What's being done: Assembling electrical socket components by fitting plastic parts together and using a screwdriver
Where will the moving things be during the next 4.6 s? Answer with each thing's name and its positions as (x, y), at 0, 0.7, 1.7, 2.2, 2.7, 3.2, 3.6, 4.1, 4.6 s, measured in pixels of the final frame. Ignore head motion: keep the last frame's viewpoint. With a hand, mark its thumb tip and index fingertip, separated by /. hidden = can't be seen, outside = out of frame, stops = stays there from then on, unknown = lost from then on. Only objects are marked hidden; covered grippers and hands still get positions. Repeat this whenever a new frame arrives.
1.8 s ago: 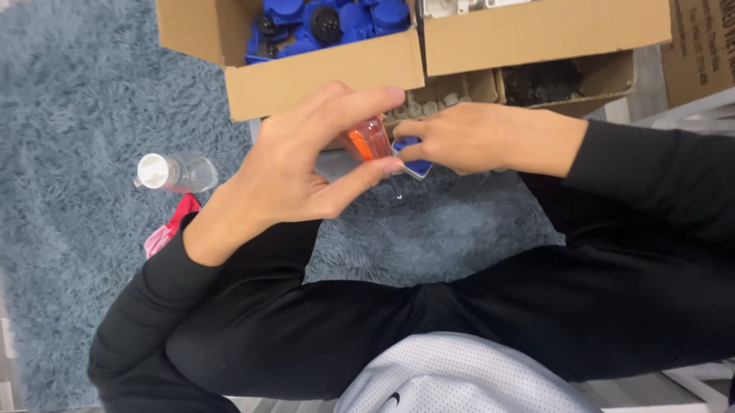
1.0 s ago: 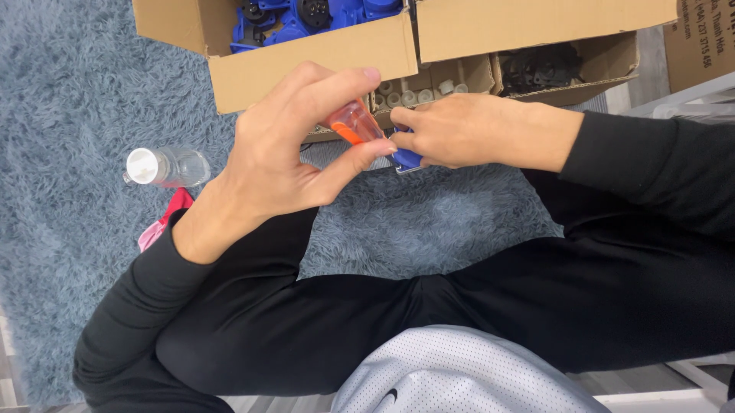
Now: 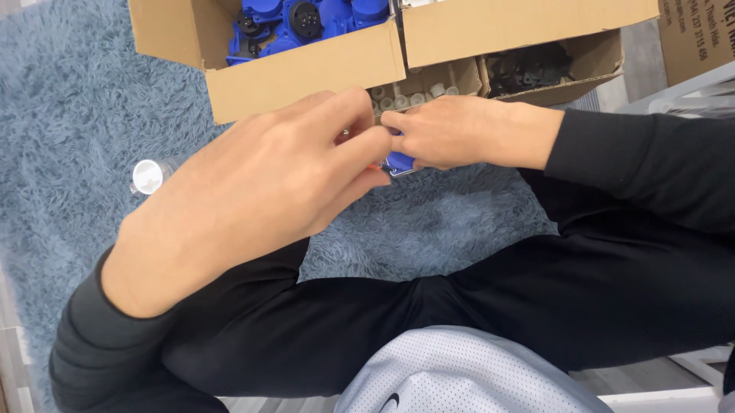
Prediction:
orange clear-handled screwdriver: (358, 147) hidden (353, 147) (351, 134) (359, 137) (366, 139) (348, 133) hidden hidden
left hand: (381, 174)/(350, 160) (396, 128)/(342, 130) (393, 189)/(375, 104) (382, 159)/(347, 156) (327, 174)/(364, 188) (392, 130)/(339, 129) (360, 147)/(344, 159) (313, 178)/(367, 187) (385, 133)/(351, 129)
right hand: (413, 159)/(409, 140) (415, 168)/(389, 138) (417, 165)/(402, 140) (417, 151)/(414, 136) (413, 162)/(397, 137) (418, 164)/(391, 125) (417, 166)/(400, 142) stops

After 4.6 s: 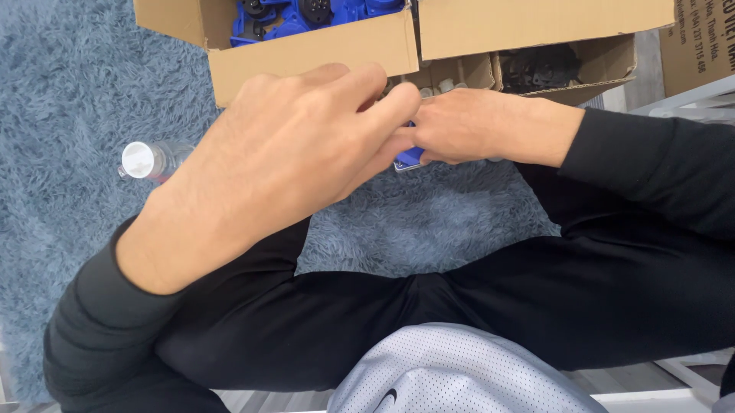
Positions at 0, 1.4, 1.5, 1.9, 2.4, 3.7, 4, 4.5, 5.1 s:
orange clear-handled screwdriver: hidden (383, 135) (388, 139) (377, 135) (387, 138) hidden hidden (366, 173) (375, 131)
left hand: (403, 127)/(371, 120) (343, 147)/(394, 153) (358, 143)/(397, 152) (418, 185)/(386, 135) (364, 141)/(385, 157) (406, 205)/(392, 141) (369, 142)/(376, 135) (339, 173)/(394, 197) (390, 149)/(410, 76)
right hand: (424, 164)/(400, 138) (430, 164)/(403, 132) (431, 164)/(402, 132) (432, 162)/(393, 135) (423, 163)/(389, 133) (419, 166)/(391, 131) (418, 167)/(400, 136) (418, 146)/(391, 138) (419, 161)/(400, 128)

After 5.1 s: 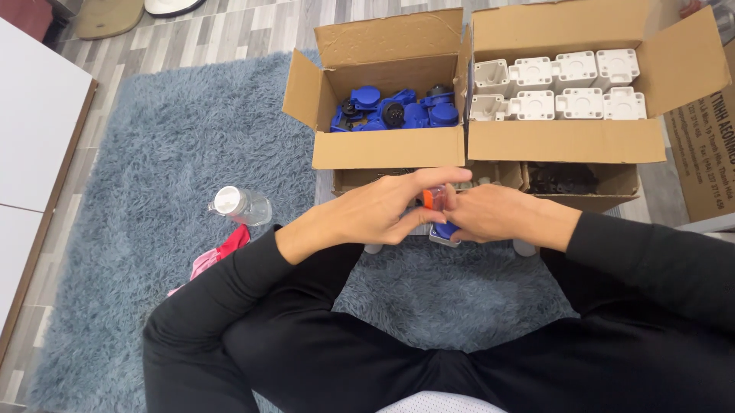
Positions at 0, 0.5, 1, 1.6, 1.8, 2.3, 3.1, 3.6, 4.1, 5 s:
orange clear-handled screwdriver: (434, 200) (379, 161) hidden hidden hidden hidden (371, 177) (364, 167) (338, 160) (320, 145)
small metal screw: hidden hidden hidden hidden hidden hidden hidden (399, 177) (432, 186) (437, 183)
left hand: (442, 214)/(464, 169) (400, 174)/(390, 135) (397, 177)/(409, 158) (395, 179)/(408, 160) (394, 179)/(407, 158) (395, 179)/(409, 160) (383, 182)/(392, 169) (388, 179)/(376, 146) (370, 171)/(322, 135) (351, 157)/(291, 118)
right hand: (457, 240)/(444, 211) (449, 240)/(459, 214) (449, 243)/(448, 216) (450, 243)/(450, 216) (450, 241)/(450, 216) (451, 240)/(450, 215) (446, 227)/(451, 205) (445, 221)/(451, 202) (433, 200)/(422, 179) (445, 194)/(441, 182)

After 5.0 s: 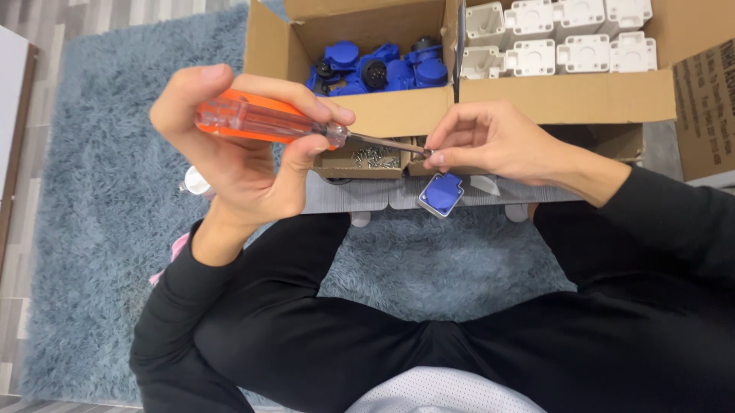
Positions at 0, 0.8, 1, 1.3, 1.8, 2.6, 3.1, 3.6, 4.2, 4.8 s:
orange clear-handled screwdriver: (276, 120) (287, 157) (287, 168) (365, 179) (407, 179) (420, 182) hidden hidden hidden (431, 185)
small metal screw: (427, 153) (435, 154) (437, 166) (444, 190) hidden hidden hidden hidden hidden hidden
left hand: (319, 133)/(228, 85) (346, 163)/(230, 105) (271, 138)/(337, 170) (400, 196)/(371, 135) (427, 198)/(431, 150) (446, 209)/(447, 173) (456, 193)/(436, 172) (406, 207)/(441, 214) (450, 183)/(447, 163) (459, 231)/(459, 161)
right hand: (436, 165)/(432, 152) (438, 167)/(429, 140) (452, 190)/(425, 151) (470, 193)/(432, 205) (448, 206)/(433, 185) (460, 190)/(428, 188) (457, 191)/(458, 193) (451, 195)/(448, 192) (457, 197)/(436, 183) (455, 200)/(435, 188)

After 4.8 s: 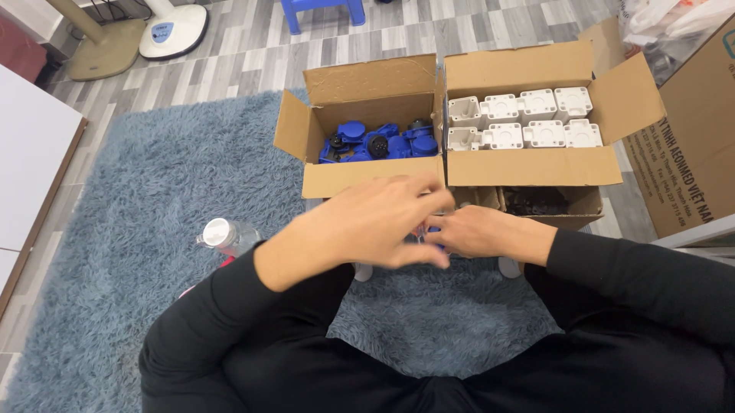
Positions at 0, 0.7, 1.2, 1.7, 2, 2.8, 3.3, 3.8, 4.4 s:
left hand: (444, 268)/(442, 211) (424, 235)/(426, 235) (443, 222)/(415, 202) (435, 234)/(428, 224) (400, 238)/(426, 244) (426, 236)/(432, 230) (423, 256)/(436, 240) (424, 226)/(439, 214) (435, 254)/(438, 233)
right hand: (446, 252)/(428, 241) (448, 250)/(441, 237) (446, 251)/(428, 238) (448, 250)/(431, 238) (446, 248)/(440, 237) (447, 252)/(443, 238) (441, 249)/(432, 238) (448, 252)/(435, 234) (443, 249)/(428, 238)

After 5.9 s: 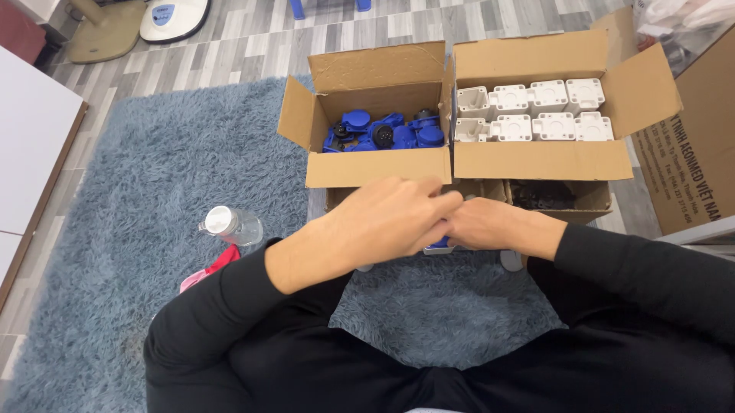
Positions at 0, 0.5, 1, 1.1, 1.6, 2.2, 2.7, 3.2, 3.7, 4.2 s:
left hand: (445, 221)/(446, 206) (396, 234)/(436, 232) (447, 219)/(443, 202) (440, 222)/(444, 207) (415, 237)/(439, 238) (434, 230)/(446, 220) (421, 245)/(445, 238) (425, 230)/(446, 224) (435, 237)/(448, 213) (435, 232)/(425, 217)

